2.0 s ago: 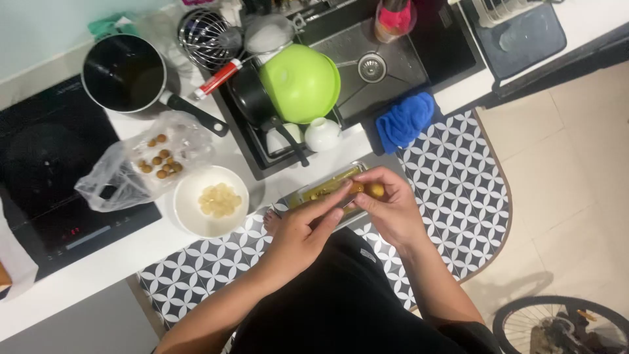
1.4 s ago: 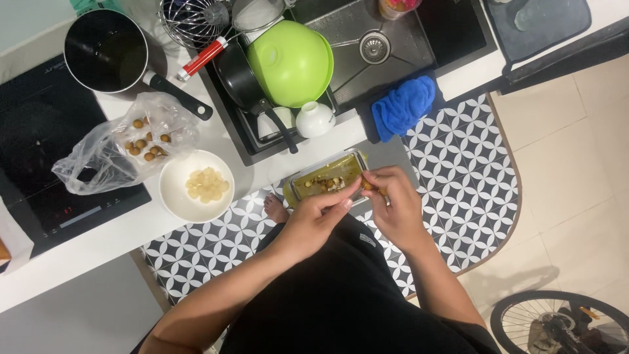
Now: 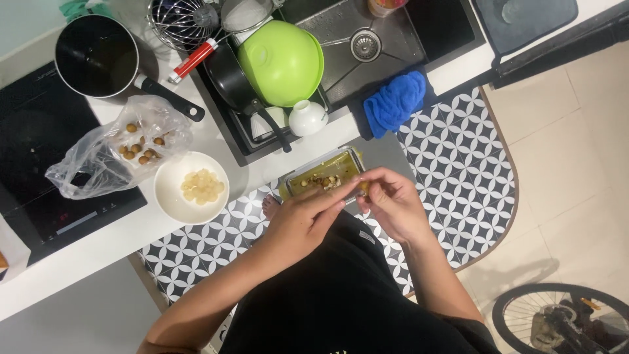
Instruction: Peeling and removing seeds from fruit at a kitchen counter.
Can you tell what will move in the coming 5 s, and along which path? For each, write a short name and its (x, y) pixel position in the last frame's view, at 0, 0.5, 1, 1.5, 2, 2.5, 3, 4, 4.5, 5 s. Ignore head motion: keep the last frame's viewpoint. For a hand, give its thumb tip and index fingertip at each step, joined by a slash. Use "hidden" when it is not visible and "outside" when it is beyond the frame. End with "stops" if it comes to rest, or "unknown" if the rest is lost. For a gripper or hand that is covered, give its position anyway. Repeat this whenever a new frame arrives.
small paring knife: (350, 196) (345, 195) (334, 196) (325, 194) (326, 192) (327, 189) (335, 194) stops
longan fruit: (363, 186) (355, 186) (345, 184) (341, 184) (342, 184) stops
left hand: (342, 208)/(356, 175) (336, 209)/(349, 179) (328, 209)/(339, 181) (321, 206)/(330, 178) (323, 205)/(331, 176) (322, 199)/(334, 177) (331, 207)/(336, 178) (328, 205)/(333, 180) stops
right hand: (375, 188)/(362, 179) (357, 183)/(349, 182) (354, 183)/(338, 179) (337, 195)/(334, 181) (339, 194)/(343, 177) (346, 192)/(346, 172) (347, 193)/(347, 177) stops

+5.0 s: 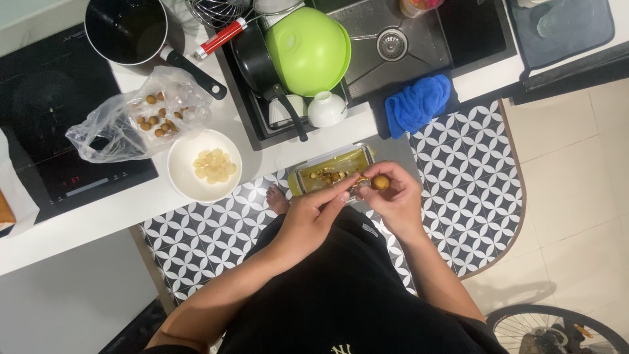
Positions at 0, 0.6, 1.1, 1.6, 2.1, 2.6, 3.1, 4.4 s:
small paring knife: (352, 187) (338, 179) (348, 186) (350, 185) (338, 175) (346, 163) (351, 168) (354, 182)
longan fruit: (364, 183) (349, 178) (360, 180) (359, 179) (370, 177) (371, 180) (380, 176) (367, 177)
longan fruit: (380, 182) (365, 181) (376, 178) (372, 183) (386, 179) (391, 179) (397, 179) (386, 179)
left hand: (347, 196)/(356, 174) (337, 183)/(344, 163) (346, 197)/(352, 173) (344, 194)/(354, 167) (344, 182)/(336, 181) (354, 177)/(354, 172) (349, 176)/(354, 177) (348, 195)/(357, 168)
right hand: (364, 189)/(368, 174) (353, 186)/(353, 174) (362, 185)/(365, 173) (368, 193)/(364, 171) (378, 179)/(375, 172) (378, 180)/(373, 173) (386, 182)/(383, 167) (368, 184)/(370, 166)

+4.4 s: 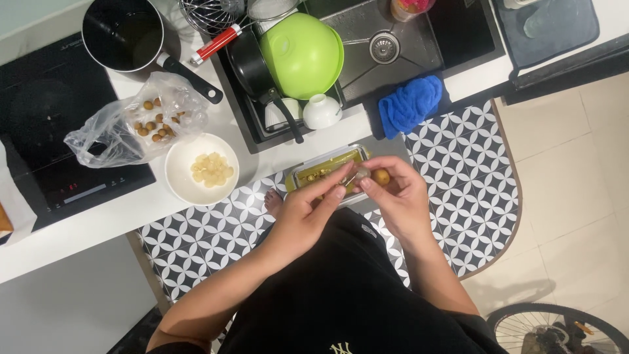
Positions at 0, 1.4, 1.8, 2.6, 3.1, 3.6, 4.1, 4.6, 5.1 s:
small paring knife: (349, 180) (357, 185) (360, 180) (358, 173) (362, 180) (362, 177) (365, 179) (362, 176) (360, 181)
longan fruit: (363, 175) (370, 176) (373, 169) (371, 166) (376, 172) (374, 166) (379, 171) stops
longan fruit: (380, 177) (390, 178) (393, 175) (386, 169) (397, 177) (390, 175) (401, 175) stops
left hand: (344, 192)/(352, 166) (354, 195)/(365, 164) (357, 195)/(367, 162) (354, 184)/(360, 156) (361, 193)/(368, 162) (358, 186)/(365, 159) (362, 191)/(374, 161) (356, 186)/(366, 163) (356, 192)/(367, 165)
right hand: (364, 182)/(365, 164) (372, 182)/(375, 166) (373, 173)/(375, 161) (377, 171)/(373, 155) (374, 177)/(378, 162) (377, 173)/(379, 160) (378, 177)/(379, 162) stops

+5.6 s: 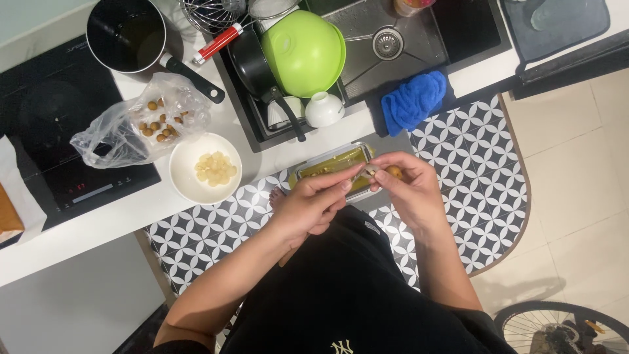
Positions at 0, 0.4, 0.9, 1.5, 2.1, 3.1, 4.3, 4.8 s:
small paring knife: (356, 177) (356, 178) (356, 185) (354, 181) hidden (327, 173) (346, 183) (336, 178)
longan fruit: (371, 170) (372, 173) (373, 172) (369, 173) (298, 165) hidden hidden hidden
longan fruit: (394, 172) (392, 175) (394, 178) (390, 178) (310, 159) (356, 166) (361, 174) (355, 174)
left hand: (347, 186)/(360, 165) (350, 186)/(361, 162) (347, 202)/(368, 168) (351, 191)/(360, 163) (325, 204)/(323, 195) (320, 189)/(325, 165) (345, 194)/(353, 169) (334, 179)/(341, 162)
right hand: (379, 175)/(376, 162) (374, 178)/(371, 166) (372, 173)/(371, 162) (372, 176)/(367, 169) (294, 166)/(293, 161) (362, 175)/(357, 156) (357, 182)/(361, 165) (356, 181)/(359, 166)

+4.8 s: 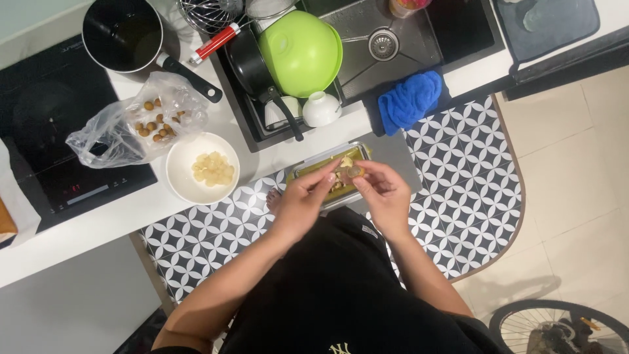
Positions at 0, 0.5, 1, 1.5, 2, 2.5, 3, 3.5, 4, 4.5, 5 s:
small paring knife: (335, 176) (335, 169) (349, 174) (349, 187) (346, 183) (345, 181) (339, 166) (346, 173) (353, 180) (353, 175) (349, 172)
longan fruit: (354, 172) (365, 175) (364, 176) (362, 184) (361, 177) (360, 178) (357, 177) (360, 170) (364, 171) (364, 170) (357, 170)
left hand: (333, 178)/(340, 160) (334, 179)/(332, 169) (348, 192)/(361, 166) (345, 195)/(359, 170) (343, 188)/(354, 166) (339, 188)/(350, 172) (329, 176)/(336, 166) (343, 183)/(348, 167) (351, 187)/(359, 164) (351, 180)/(358, 159) (347, 179)/(352, 162)
right hand: (355, 180)/(358, 164) (376, 170)/(365, 162) (375, 173)/(362, 167) (373, 168)/(349, 173) (358, 181)/(356, 171) (358, 186)/(353, 166) (357, 183)/(359, 168) (363, 174)/(363, 160) (362, 178)/(370, 163) (360, 173)/(369, 159) (364, 167)/(364, 161)

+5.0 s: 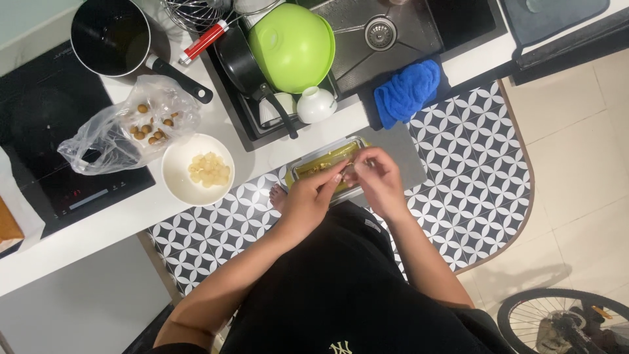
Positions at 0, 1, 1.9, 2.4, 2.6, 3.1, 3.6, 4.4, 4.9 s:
longan fruit: (352, 169) (359, 166) (359, 169) (361, 171) (362, 170) (358, 164) (360, 165) (358, 169) (363, 163)
left hand: (341, 178)/(346, 162) (337, 178)/(337, 176) (341, 191)/(346, 158) (340, 198)/(351, 161) (344, 196)/(353, 162) (339, 192)/(345, 155) (345, 191)/(352, 157) (345, 194)/(353, 156) (343, 187)/(348, 155)
right hand: (359, 166)/(359, 159) (366, 168)/(359, 158) (359, 176)/(372, 154) (360, 179)/(365, 157) (359, 178)/(366, 160) (360, 173)/(363, 152) (359, 172)/(360, 156) (363, 178)/(361, 156) (362, 170)/(367, 155)

